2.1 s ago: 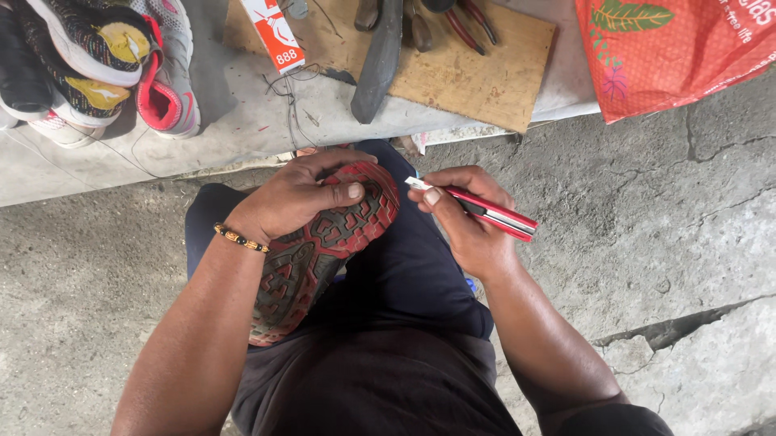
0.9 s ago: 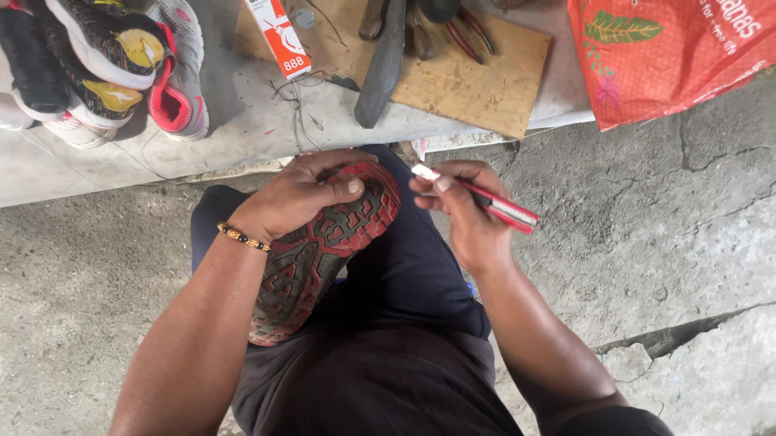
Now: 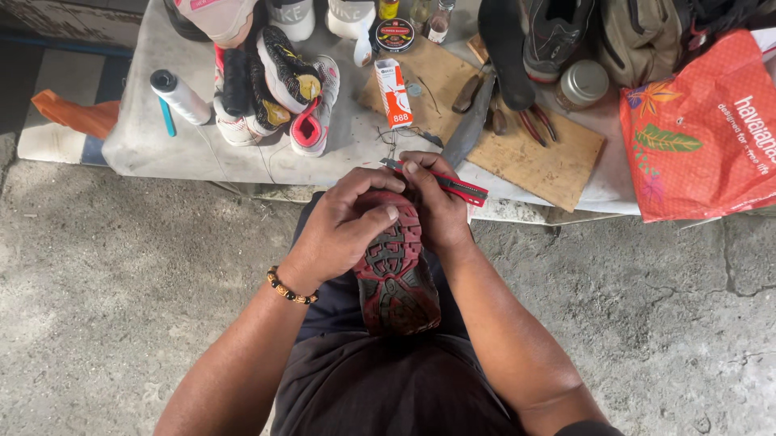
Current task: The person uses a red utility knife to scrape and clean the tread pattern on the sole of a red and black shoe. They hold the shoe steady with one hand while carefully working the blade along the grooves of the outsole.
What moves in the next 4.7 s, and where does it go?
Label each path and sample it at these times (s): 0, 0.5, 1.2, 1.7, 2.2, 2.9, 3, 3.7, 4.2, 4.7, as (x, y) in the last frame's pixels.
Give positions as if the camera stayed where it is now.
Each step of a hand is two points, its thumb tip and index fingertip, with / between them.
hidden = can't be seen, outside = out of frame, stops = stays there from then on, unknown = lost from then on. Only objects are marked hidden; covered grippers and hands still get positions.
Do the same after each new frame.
red and black shoe: (394, 264) (397, 263) (406, 293) (411, 289) (421, 262) (400, 251) (393, 243) (386, 265) (383, 259) (385, 258)
red utility knife: (441, 183) (450, 186) (465, 208) (507, 202) (548, 204) (521, 228) (506, 228) (417, 199) (412, 193) (418, 202)
left hand: (396, 205)/(403, 181) (365, 158)/(409, 177) (379, 190)/(421, 204) (426, 213)/(429, 208) (433, 189)/(443, 192) (391, 177)/(396, 159) (355, 159)/(368, 150) (347, 204)/(339, 189) (336, 190)/(339, 179) (337, 192)/(340, 182)
right hand: (410, 165)/(405, 156) (412, 164)/(407, 155) (429, 190)/(422, 177) (468, 185)/(462, 170) (501, 195)/(500, 179) (476, 219)/(471, 205) (464, 222)/(460, 208) (376, 195)/(376, 185) (374, 188)/(372, 180) (384, 198)/(383, 191)

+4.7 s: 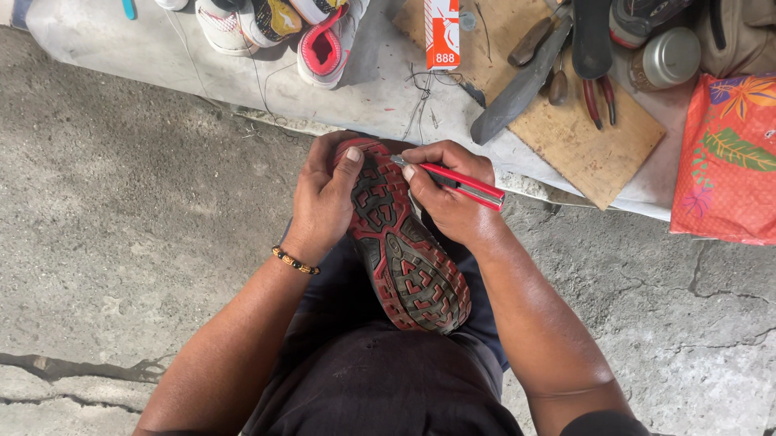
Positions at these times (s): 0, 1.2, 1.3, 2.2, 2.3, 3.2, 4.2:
red utility knife: (452, 180) (468, 194) (461, 191) (437, 208) (438, 212) (460, 177) (467, 198)
right hand: (411, 166)/(411, 158) (419, 173)/(420, 164) (415, 172)/(415, 162) (407, 176)/(404, 171) (410, 179)/(406, 177) (410, 164)/(413, 151) (421, 177)/(423, 168)

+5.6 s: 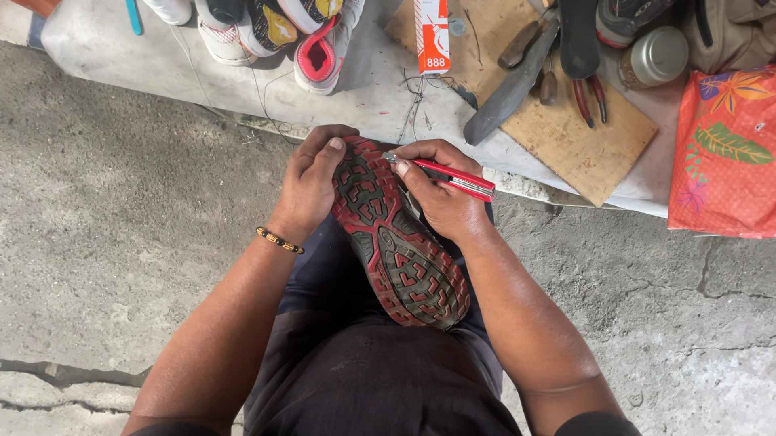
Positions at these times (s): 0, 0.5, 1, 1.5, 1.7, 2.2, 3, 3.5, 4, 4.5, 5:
red utility knife: (444, 174) (448, 182) (456, 201) (451, 189) (449, 188) (446, 197) (447, 205) (443, 213) (445, 234) (450, 236) (441, 214)
right hand: (399, 159)/(400, 149) (407, 170)/(407, 160) (413, 180)/(414, 173) (409, 171)/(410, 163) (406, 171)/(407, 165) (409, 185)/(406, 178) (405, 185)/(406, 175) (408, 192)/(405, 185) (412, 209)/(410, 202) (413, 212)/(411, 203) (405, 188)/(404, 182)

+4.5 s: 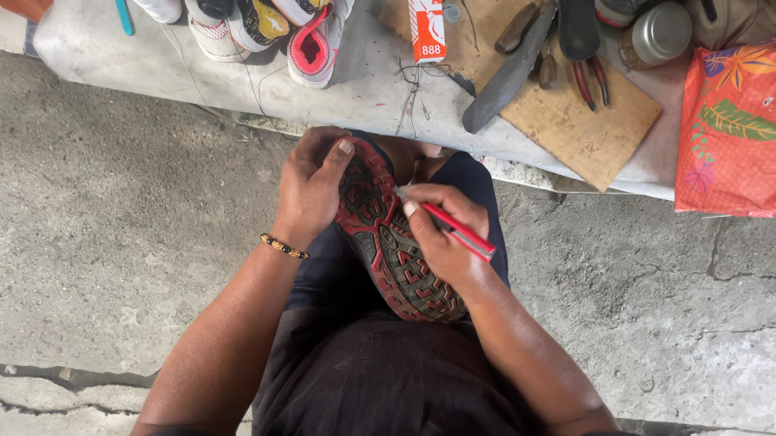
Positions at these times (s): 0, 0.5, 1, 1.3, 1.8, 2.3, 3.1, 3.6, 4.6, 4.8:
red utility knife: (450, 224) (440, 203) (425, 226) (447, 234) (446, 189) (444, 190) (453, 212) (440, 203) (455, 229) (453, 194)
right hand: (411, 202)/(409, 193) (402, 178)/(402, 171) (398, 191)/(393, 189) (412, 207)/(408, 205) (398, 175)/(400, 168) (401, 176)/(402, 168) (409, 196)/(408, 188) (401, 182)/(400, 174) (419, 206)/(413, 198) (404, 178)/(401, 171)

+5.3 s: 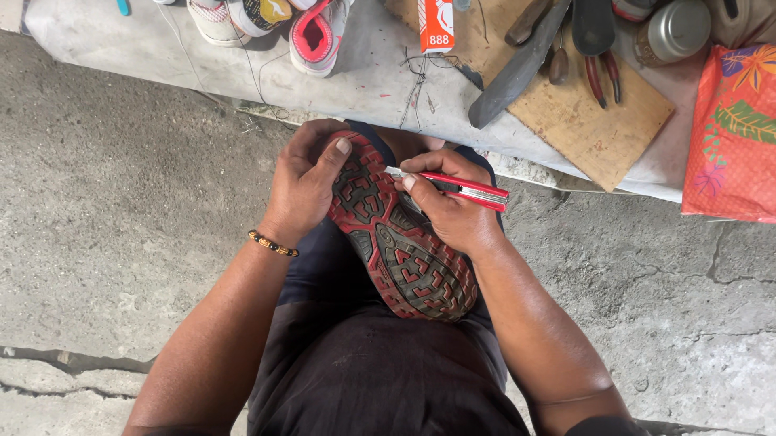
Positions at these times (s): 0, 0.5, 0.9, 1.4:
red utility knife: (451, 185) (485, 209) (475, 203) (457, 220)
left hand: (355, 136)/(356, 122) (352, 150)/(354, 129) (362, 170)/(366, 119) (338, 133)/(353, 130)
right hand: (408, 176)/(409, 166) (447, 186)/(447, 176) (433, 183)/(433, 176) (405, 201)/(406, 193)

